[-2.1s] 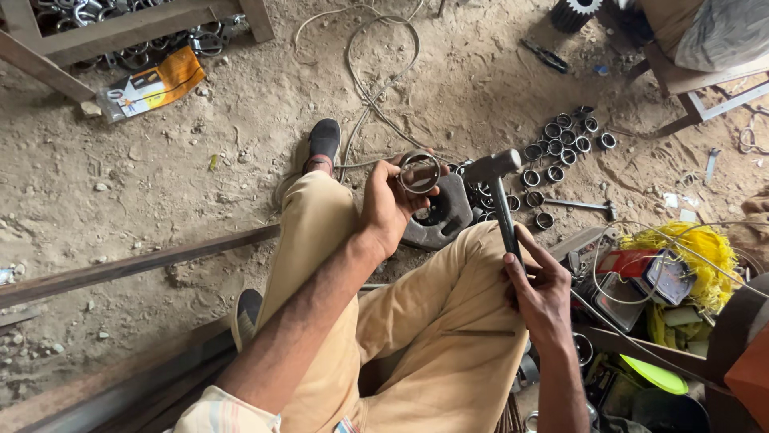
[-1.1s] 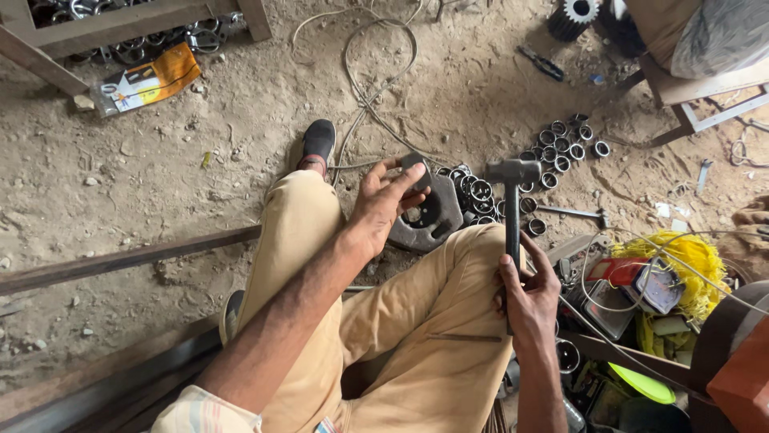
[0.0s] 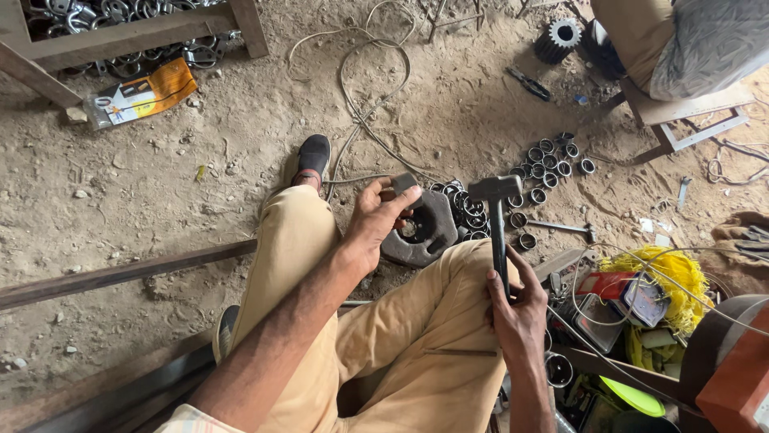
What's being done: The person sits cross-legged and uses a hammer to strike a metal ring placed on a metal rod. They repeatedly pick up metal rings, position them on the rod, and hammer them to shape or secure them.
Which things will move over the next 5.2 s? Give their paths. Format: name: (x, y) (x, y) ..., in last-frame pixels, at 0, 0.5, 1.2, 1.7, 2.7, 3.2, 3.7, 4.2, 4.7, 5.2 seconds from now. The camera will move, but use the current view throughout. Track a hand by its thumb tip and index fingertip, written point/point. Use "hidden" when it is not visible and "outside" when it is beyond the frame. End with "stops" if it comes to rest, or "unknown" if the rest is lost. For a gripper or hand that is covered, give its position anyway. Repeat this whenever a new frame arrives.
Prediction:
ball-peen hammer: (497, 231) (491, 233) (492, 232) (492, 233) (492, 234) (491, 233) (489, 238) (486, 243) (476, 240) (488, 244)
wide metal ring: (405, 188) (405, 189) (407, 189) (408, 189) (408, 190) (408, 192) (413, 195) (430, 204) (431, 208) (436, 200)
left hand: (417, 193)/(406, 184) (417, 198)/(405, 183) (419, 193)/(409, 187) (420, 196)/(407, 186) (421, 199)/(405, 186) (420, 203)/(404, 185) (429, 209)/(414, 175) (439, 221)/(430, 176) (440, 224)/(428, 178) (446, 219)/(433, 173)
right hand: (488, 272)/(506, 245) (484, 273)/(505, 245) (484, 273)/(505, 245) (485, 273)/(506, 245) (484, 274)/(506, 246) (483, 273)/(505, 245) (486, 282)/(507, 248) (482, 286)/(499, 253) (483, 287)/(491, 253) (486, 293)/(500, 260)

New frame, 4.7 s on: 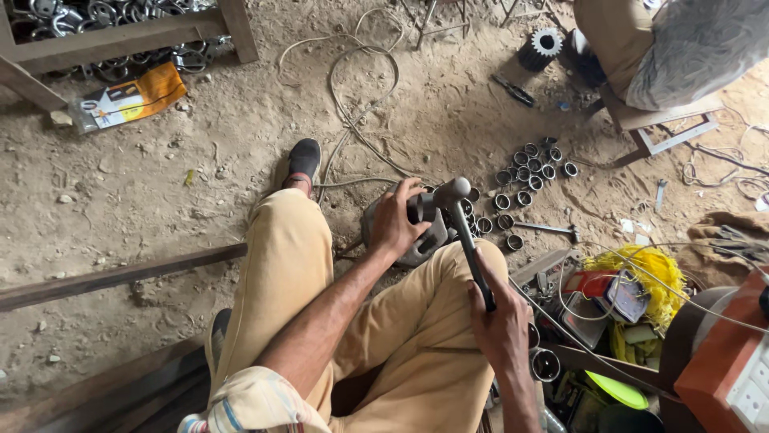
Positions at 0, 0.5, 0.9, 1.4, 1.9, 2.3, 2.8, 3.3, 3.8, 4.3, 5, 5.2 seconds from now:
ball-peen hammer: (465, 238) (476, 242) (491, 246) (482, 239) (483, 244) (485, 242) (483, 244) (466, 242) (468, 234) (463, 238) (478, 240) (477, 240)
wide metal ring: (421, 208) (426, 201) (428, 212) (427, 211) (425, 194) (424, 188) (427, 205) (428, 208) (427, 210) (428, 214) (421, 197) (421, 197)
left hand: (430, 224)/(418, 179) (436, 219)/(423, 174) (435, 232)/(425, 181) (437, 228)/(416, 168) (439, 206)/(419, 177) (439, 202)/(420, 169) (438, 217)/(428, 182) (438, 223)/(408, 166) (438, 221)/(408, 166) (441, 228)/(412, 171) (431, 198)/(417, 178) (430, 200)/(409, 182)
right hand: (472, 284)/(480, 251) (475, 289)/(488, 257) (485, 292)/(502, 264) (483, 284)/(494, 250) (484, 285)/(498, 254) (486, 285)/(499, 252) (484, 288)/(496, 255) (476, 288)/(479, 254) (477, 284)/(479, 249) (473, 286)/(477, 250) (482, 284)/(491, 252) (480, 284)/(489, 252)

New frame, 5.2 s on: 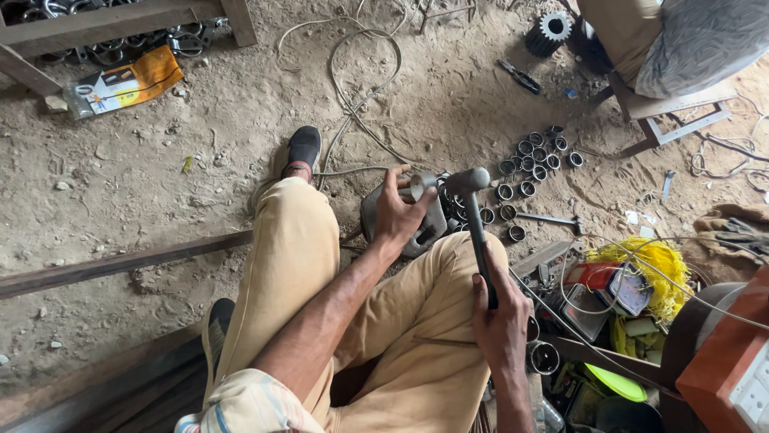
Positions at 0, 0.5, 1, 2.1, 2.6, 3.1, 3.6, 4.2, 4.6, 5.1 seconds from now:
ball-peen hammer: (477, 231) (473, 231) (473, 235) (489, 229) (484, 231) (471, 234) (474, 233) (435, 241) (449, 253) (449, 253)
wide metal ring: (421, 186) (427, 196) (428, 199) (449, 181) (435, 193) (428, 199) (413, 160) (395, 169) (410, 164) (389, 242)
thin metal rod: (449, 340) (449, 340) (449, 340) (449, 340) (449, 340) (449, 340) (449, 340) (449, 340) (449, 340) (453, 299)
left hand: (430, 189)/(409, 170) (436, 205)/(422, 179) (438, 216)/(424, 168) (465, 205)/(433, 154) (440, 203)/(431, 161) (440, 217)/(423, 166) (413, 165)/(410, 143) (370, 154)/(405, 135) (390, 151)/(417, 141) (380, 221)/(414, 232)
right hand: (480, 276)/(489, 243) (478, 277)/(485, 243) (478, 281)/(483, 250) (486, 275)/(503, 240) (484, 277)/(497, 246) (481, 280)/(483, 246) (477, 277)/(485, 243) (454, 257)/(451, 225) (483, 328)/(490, 306) (459, 313)/(463, 301)

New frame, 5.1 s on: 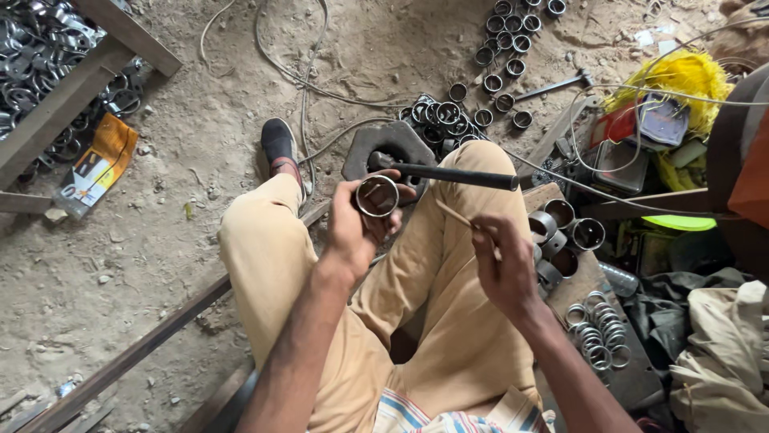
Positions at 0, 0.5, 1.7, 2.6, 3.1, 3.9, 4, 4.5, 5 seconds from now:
wide metal ring: (377, 196) (387, 182) (417, 187) (413, 180) (407, 179) (410, 175) (414, 176) (446, 187) (433, 176)
thin metal rod: (463, 220) (429, 213) (444, 214) (422, 220) (417, 218) (421, 218) hidden hidden hidden
small thin silver ring: hidden hidden hidden hidden hidden (609, 288) (613, 269) (458, 191) (431, 188)
left hand: (359, 180)/(397, 174) (371, 171)/(406, 163) (407, 168)/(423, 173) (421, 191)/(413, 169) (416, 190)/(406, 166) (423, 195)/(408, 157) (426, 199)/(412, 157) (452, 210)/(445, 163) (440, 188)/(431, 149)
right hand: (476, 230)/(475, 217) (449, 224)/(445, 212) (444, 225)/(441, 211) (609, 312)/(610, 305) (591, 312)/(610, 303) (623, 288)/(623, 287) (621, 280)/(620, 280) (472, 202)/(475, 192) (460, 205)/(476, 169)

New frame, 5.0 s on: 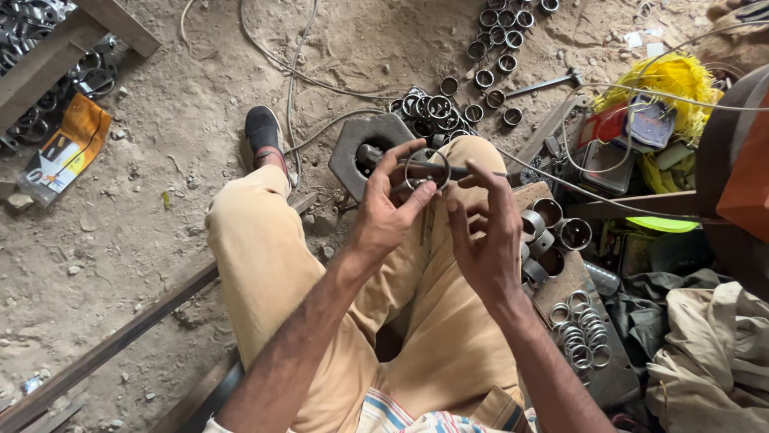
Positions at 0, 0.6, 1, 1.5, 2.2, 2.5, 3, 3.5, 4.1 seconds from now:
wide metal ring: (427, 171) (415, 165) (404, 161) (413, 169) (423, 173) (423, 173) (419, 172) (422, 176) (412, 169)
thin metal rod: hidden (424, 202) (422, 200) (426, 205) (430, 198) (430, 194) (427, 194) (428, 197) (421, 186)
small thin silver ring: (424, 183) (418, 175) (411, 173) (418, 181) (427, 184) (427, 183) (423, 182) (426, 186) (416, 180)
left hand: (434, 184)/(425, 142) (426, 183)/(410, 143) (415, 177)/(403, 145) (425, 184)/(413, 154) (436, 190)/(422, 163) (434, 188)/(421, 163) (432, 186)/(420, 162) (434, 190)/(422, 164) (426, 183)/(412, 161)
right hand: (454, 202)/(471, 165) (417, 228)/(421, 214) (429, 221)/(427, 207) (427, 219)/(426, 205) (432, 217)/(433, 205) stops

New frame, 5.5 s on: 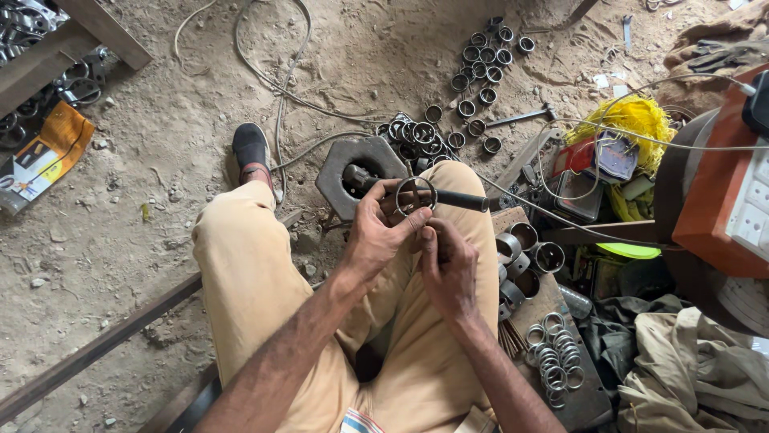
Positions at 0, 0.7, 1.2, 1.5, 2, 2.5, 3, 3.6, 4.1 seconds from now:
left hand: (425, 211)/(416, 189) (386, 180)/(398, 180) (387, 184)/(394, 183) (391, 187)/(397, 185) (397, 186)/(403, 187) (398, 184)/(405, 185) (401, 185)/(407, 185) (426, 213)/(420, 182) (418, 199)/(409, 175)

